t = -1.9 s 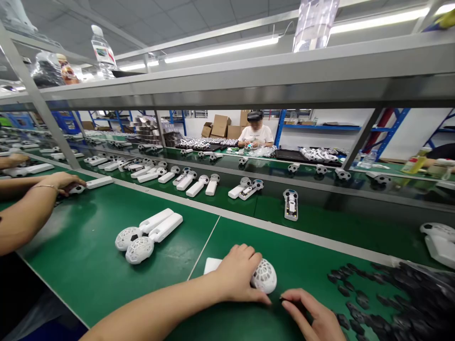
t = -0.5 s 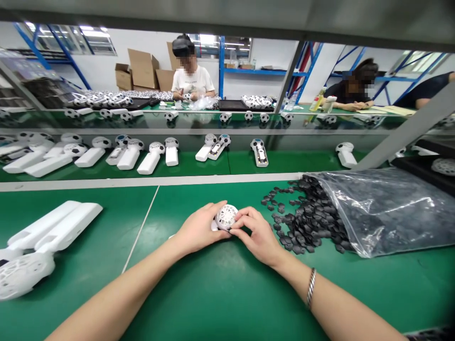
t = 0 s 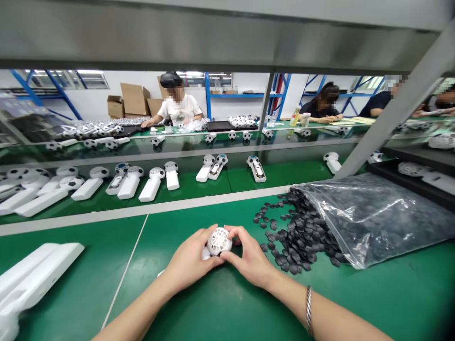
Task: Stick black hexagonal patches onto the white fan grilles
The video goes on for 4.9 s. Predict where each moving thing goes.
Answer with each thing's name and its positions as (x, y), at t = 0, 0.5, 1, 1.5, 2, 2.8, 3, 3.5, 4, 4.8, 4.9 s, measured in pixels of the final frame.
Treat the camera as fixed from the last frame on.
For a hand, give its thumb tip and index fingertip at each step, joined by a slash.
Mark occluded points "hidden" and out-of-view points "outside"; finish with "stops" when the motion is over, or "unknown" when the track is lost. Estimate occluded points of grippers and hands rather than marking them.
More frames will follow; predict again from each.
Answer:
white handheld soccer-ball fan: (213, 244) (211, 245) (199, 243) (210, 242) (210, 244) (208, 242) (208, 242) (208, 240) (209, 243) stops
white handheld soccer-ball fan: hidden hidden hidden (35, 193) (35, 193) (35, 193) (35, 193) (35, 193) (35, 193) (143, 180) (146, 180)
small black patch: (222, 254) (222, 251) (210, 253) (213, 255) stops
small black patch: hidden hidden hidden (255, 246) (235, 249) (227, 258) (223, 262) (226, 256) stops
left hand: (220, 257)/(219, 227) (218, 258)/(216, 229) (200, 248)/(217, 229) (202, 252)/(225, 231) (230, 264)/(225, 232) (232, 268)/(225, 233) (231, 271)/(225, 232) (230, 264)/(224, 232) (229, 262)/(225, 235) (154, 188)/(137, 183) (155, 189)/(141, 185)
right hand: (226, 253)/(229, 240) (247, 224)/(246, 222) (261, 253)/(260, 244) (260, 247)/(256, 248) (238, 247)/(236, 252) (235, 260)/(223, 265) (232, 264)/(221, 268) (231, 254)/(228, 244) (230, 252)/(225, 237) (267, 221)/(264, 218) (266, 220)/(263, 220)

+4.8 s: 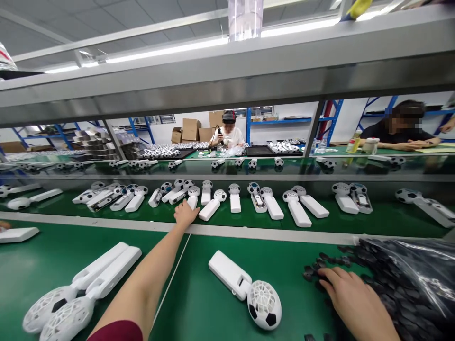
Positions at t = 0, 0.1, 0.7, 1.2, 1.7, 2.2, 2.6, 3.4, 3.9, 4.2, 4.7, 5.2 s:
white handheld soccer-ball fan: (246, 289) (246, 289) (246, 289) (246, 289) (253, 282) (256, 280) (258, 285) (261, 284) (277, 288) (278, 289) (281, 293) (276, 300)
white handheld soccer-ball fan: (192, 200) (193, 200) (167, 259) (143, 280) stops
small black patch: (271, 319) (271, 319) (271, 319) (271, 319) (265, 317) (250, 313) (252, 315) hidden hidden hidden hidden hidden
small black patch: hidden hidden hidden (321, 282) (318, 279) (273, 323) (270, 324) (265, 319) hidden hidden hidden hidden
small black patch: hidden hidden hidden hidden hidden hidden hidden hidden hidden hidden (320, 274) (291, 290)
left hand: (198, 208)/(185, 201) (198, 209)/(188, 203) (157, 277)/(158, 254) (250, 323)/(241, 269) (281, 339)/(270, 281) (262, 333)/(274, 289) (266, 332)/(277, 292) (270, 327)/(274, 292) (273, 334)/(274, 297) (270, 334)/(268, 288) (268, 329)/(267, 288) (264, 329)/(271, 292)
right hand: (326, 280)/(319, 274) (324, 279)/(318, 277) (323, 277)/(319, 278) (324, 281)/(322, 283) (319, 281)/(317, 277) (284, 328)/(272, 328) (274, 327)/(270, 319) (314, 285)/(304, 278) (308, 282)/(320, 296) (314, 280)/(314, 279) (318, 278)/(317, 276) (296, 297)/(292, 295)

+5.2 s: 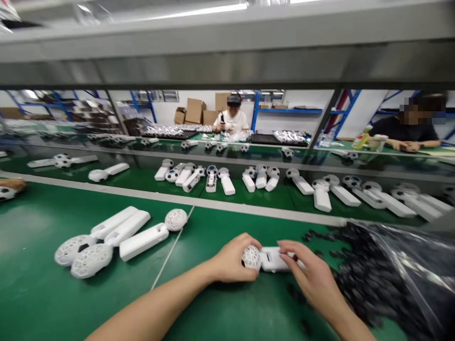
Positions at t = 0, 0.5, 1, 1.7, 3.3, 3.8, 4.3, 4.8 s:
white handheld soccer-ball fan: (266, 259) (268, 256) (270, 256) (270, 254) hidden hidden (216, 186) (216, 186)
white soccer-ball fan with open handle: (174, 173) (174, 173) (174, 173) (174, 173) hidden hidden (266, 252) (248, 251)
small black patch: (280, 250) (263, 261) (266, 262) (256, 266) hidden hidden hidden hidden
right hand: (285, 254)/(281, 254) (269, 268)/(262, 263) (272, 268)/(267, 266) (260, 267)/(260, 270) (328, 259)/(324, 259) (317, 251)/(321, 254) (321, 255)/(316, 253) (315, 262)/(310, 258)

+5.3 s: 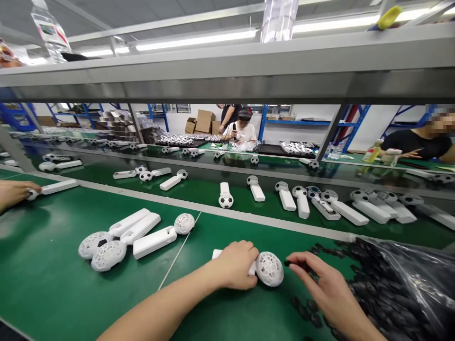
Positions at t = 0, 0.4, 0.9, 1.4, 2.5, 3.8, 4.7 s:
white soccer-ball fan with open handle: (252, 265) (253, 260) (258, 260) (260, 261) (253, 252) (253, 250) (259, 250)
small black patch: (287, 263) (285, 262) (270, 271) (269, 274) (256, 270) (252, 268) (252, 270)
small black patch: hidden hidden hidden hidden (295, 266) (267, 274) (266, 276)
left hand: (255, 278)/(259, 259) (265, 278)/(270, 250) (269, 278)/(268, 250) (267, 275)/(268, 251) (267, 287)/(268, 247) (272, 286)/(269, 248) (271, 283)/(271, 251)
right hand: (293, 266)/(290, 265) (293, 264)/(287, 265) (274, 276)/(274, 267) (273, 274)/(273, 249) (300, 268)/(297, 263) (275, 277)/(267, 274) (324, 261)/(329, 258)

